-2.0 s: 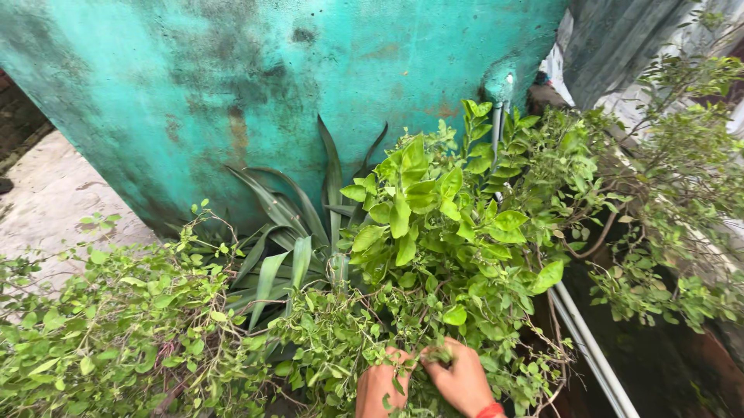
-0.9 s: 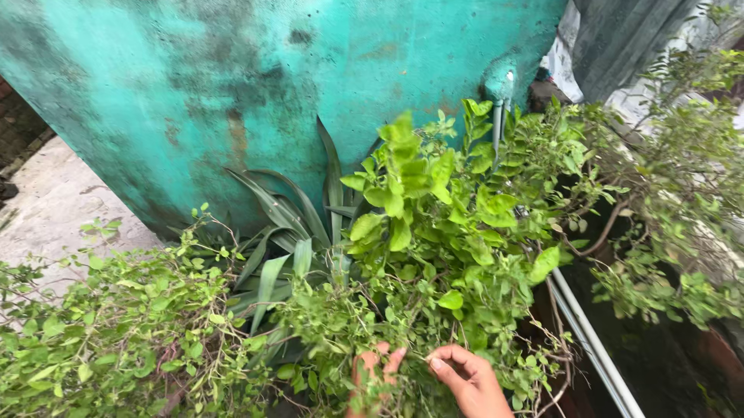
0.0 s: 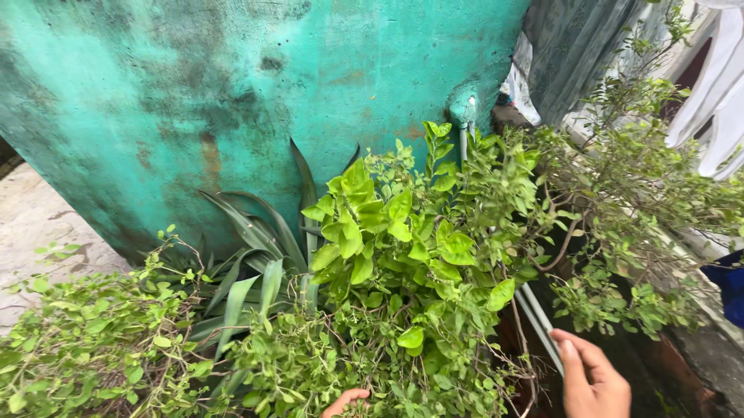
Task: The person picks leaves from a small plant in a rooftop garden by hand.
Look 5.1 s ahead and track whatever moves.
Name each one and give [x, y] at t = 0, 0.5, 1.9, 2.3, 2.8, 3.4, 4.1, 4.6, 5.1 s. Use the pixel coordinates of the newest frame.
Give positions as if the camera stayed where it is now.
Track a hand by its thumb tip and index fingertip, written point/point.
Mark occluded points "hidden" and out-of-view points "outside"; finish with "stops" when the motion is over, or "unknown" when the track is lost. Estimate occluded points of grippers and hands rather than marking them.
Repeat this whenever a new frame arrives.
small-leaved tulsi branch: [424, 389] [412, 385] [404, 410] [398, 410] [396, 410] [397, 405] [396, 403] [397, 407] [399, 410]
left hand: [369, 403]/[376, 384] [372, 391]/[382, 380] outside/[364, 391] outside/[362, 394] outside/[363, 396] outside/[362, 393] outside/[362, 393] [350, 405]/[361, 394] [359, 414]/[360, 392]
right hand: [563, 346]/[559, 333] [452, 405]/[445, 392] outside/[441, 356] [419, 369]/[418, 362] [420, 360]/[414, 359] [423, 362]/[423, 356] [418, 358]/[415, 352] [422, 357]/[419, 353] [436, 398]/[431, 388]

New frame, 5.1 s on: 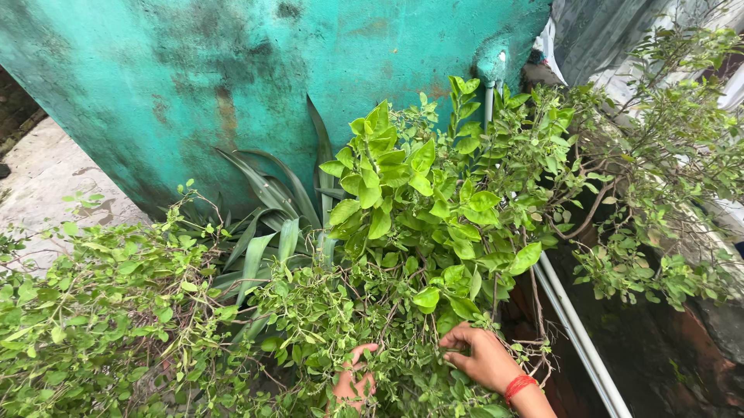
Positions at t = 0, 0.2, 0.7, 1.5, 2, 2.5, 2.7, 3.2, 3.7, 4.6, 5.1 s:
left hand: [371, 366]/[372, 347] [378, 372]/[376, 345] [352, 352]/[373, 347] [369, 373]/[370, 347] [376, 381]/[370, 348] [376, 382]/[372, 349] [379, 385]/[373, 348] [379, 383]/[372, 347] [379, 385]/[373, 348] [359, 358]/[371, 349] [363, 362]/[373, 349]
right hand: [449, 354]/[444, 345] [444, 350]/[439, 334] [417, 353]/[414, 333] [426, 348]/[418, 334] [428, 348]/[421, 331] [428, 344]/[425, 334] [435, 337]/[427, 331] [431, 345]/[427, 332] [433, 342]/[426, 333] [432, 345]/[421, 327] [445, 330]/[427, 328]

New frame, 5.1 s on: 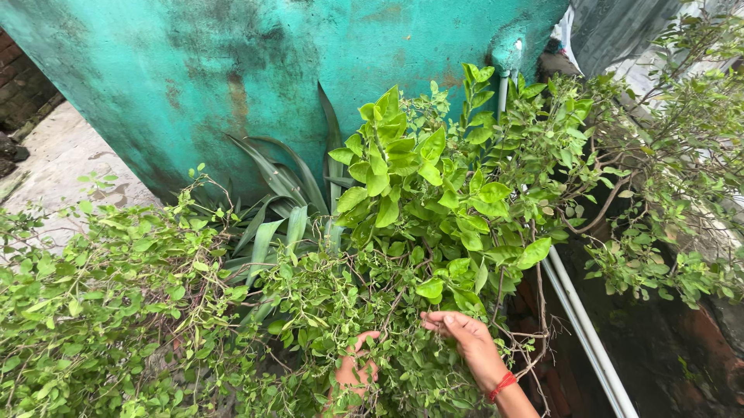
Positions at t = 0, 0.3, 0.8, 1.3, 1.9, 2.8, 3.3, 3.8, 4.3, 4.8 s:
broad-leaved green sprig: [443, 286] [443, 286] [443, 286] [443, 286] [443, 286] [443, 286] [435, 289] [444, 322] [447, 310] [451, 284]
small-leaved tulsi branch: [412, 359] [411, 356] [411, 357] [410, 358] [411, 360] [418, 358] [417, 357] [425, 370] [416, 366] [412, 357]
left hand: [366, 347]/[376, 334] [377, 363]/[376, 333] [377, 364]/[374, 334] [376, 365]/[373, 335] [366, 350]/[376, 336] [379, 366]/[377, 333] [381, 358]/[380, 330] [380, 372]/[375, 329] [388, 353]/[362, 329] [386, 358]/[379, 330]
right hand: [448, 317]/[430, 314] [441, 334]/[435, 313] [451, 324]/[447, 317] [431, 327]/[431, 327] [443, 319]/[439, 314] [462, 299]/[463, 293] [445, 296]/[447, 295] [456, 335]/[458, 347] [457, 350]/[458, 359] [456, 292]/[443, 295]

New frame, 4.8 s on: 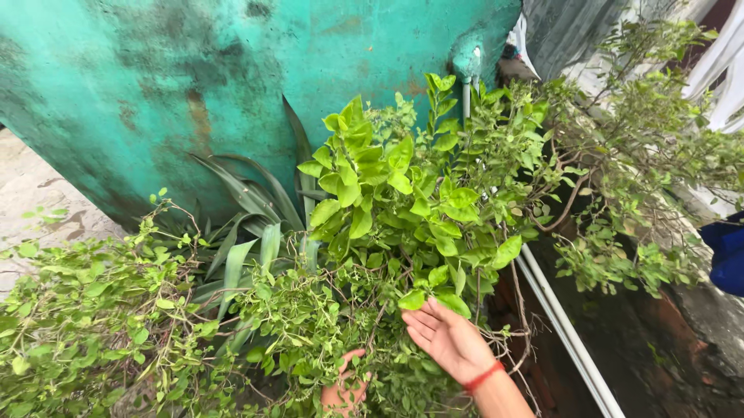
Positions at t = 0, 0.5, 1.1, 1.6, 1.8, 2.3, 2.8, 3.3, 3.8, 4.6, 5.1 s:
broad-leaved green sprig: [429, 295] [436, 293] [430, 322] [426, 320] [427, 320] [423, 303] [417, 294] [408, 308] [408, 317] [407, 318] [416, 308]
small-leaved tulsi branch: [398, 372] [393, 373] [391, 376] [393, 377] [392, 378] [396, 377] [395, 370] [390, 367] [387, 370] [380, 373] [388, 369]
left hand: [372, 375]/[362, 347] [336, 362]/[360, 349] [346, 367]/[362, 346] [339, 361]/[361, 348] [338, 367]/[364, 346] [345, 367]/[364, 346] [362, 365]/[358, 342] [360, 360]/[357, 339] [355, 367]/[356, 347] [340, 356]/[343, 336] [351, 364]/[351, 342]
right hand: [435, 303]/[423, 306] [431, 292]/[426, 296] [423, 335]/[419, 332] [415, 345]/[415, 329] [415, 345]/[416, 326] [432, 328]/[432, 313] [432, 286]/[433, 280] [430, 298]/[423, 299] [432, 308]/[427, 304] [434, 313]/[429, 309] [454, 301]/[452, 294]

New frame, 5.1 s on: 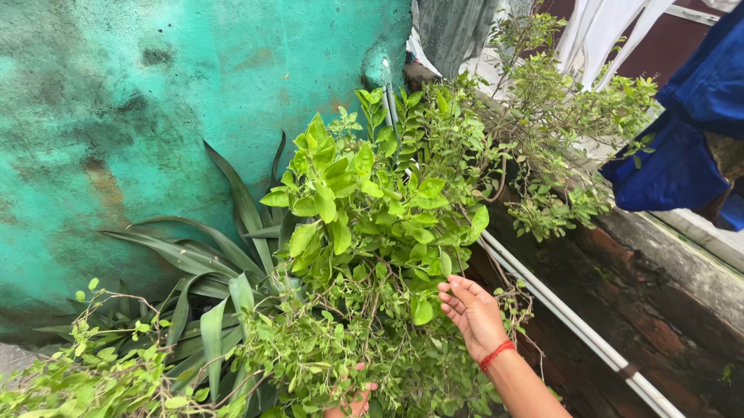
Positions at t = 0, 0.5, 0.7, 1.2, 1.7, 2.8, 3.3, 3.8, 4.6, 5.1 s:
broad-leaved green sprig: [424, 302] [419, 283] [415, 280] [417, 279] [420, 281] [416, 277] [417, 285] [430, 286] [432, 290] [424, 301]
small-leaved tulsi branch: [408, 372] [410, 352] [410, 348] [410, 347] [412, 348] [432, 348] [471, 333] stops
left hand: [371, 382]/[362, 361] [375, 371]/[364, 358] [375, 371]/[364, 358] [376, 374]/[366, 360] [375, 375]/[365, 362] [401, 370]/[386, 346] [439, 307]/[414, 276] [387, 220]/[408, 229] [408, 297]/[399, 268] [399, 308]/[392, 282]
right hand: [455, 283]/[449, 278] [442, 263]/[439, 258] [431, 268]/[431, 261] [437, 264]/[432, 266] [444, 262]/[438, 266] [407, 287]/[405, 268] [410, 303]/[412, 290] [416, 301]/[411, 292] [420, 312]/[418, 299] [428, 237]/[430, 227]

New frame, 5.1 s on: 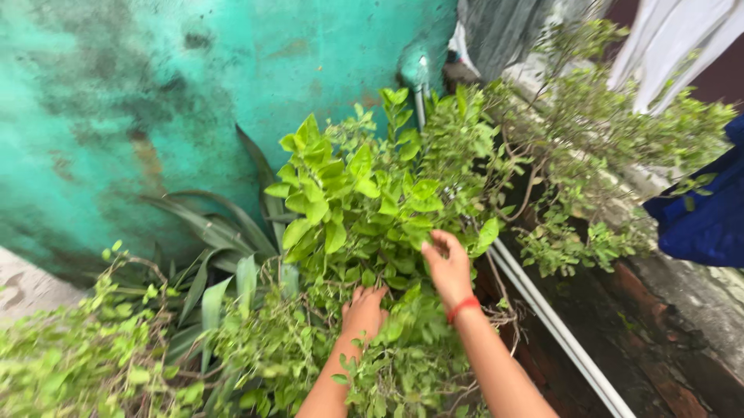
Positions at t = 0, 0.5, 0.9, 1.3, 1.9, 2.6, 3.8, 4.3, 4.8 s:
broad-leaved green sprig: [406, 308] [406, 308] [392, 323] [395, 327] [393, 339] [392, 345] [388, 352] [384, 354] [386, 345]
left hand: [384, 315]/[384, 286] [378, 321]/[380, 293] [375, 322]/[377, 298] [380, 316]/[379, 302] [383, 313]/[380, 304] [372, 317]/[375, 316] [377, 319]/[378, 311] [379, 311]/[377, 322] [376, 313]/[376, 326]
right hand: [422, 246]/[427, 237] [402, 265]/[400, 257] [394, 295]/[391, 291] [393, 305]/[391, 299] [388, 313]/[386, 307] [388, 319]/[385, 309] [390, 329]/[385, 314] [381, 331]/[381, 322] [394, 318]/[388, 311]

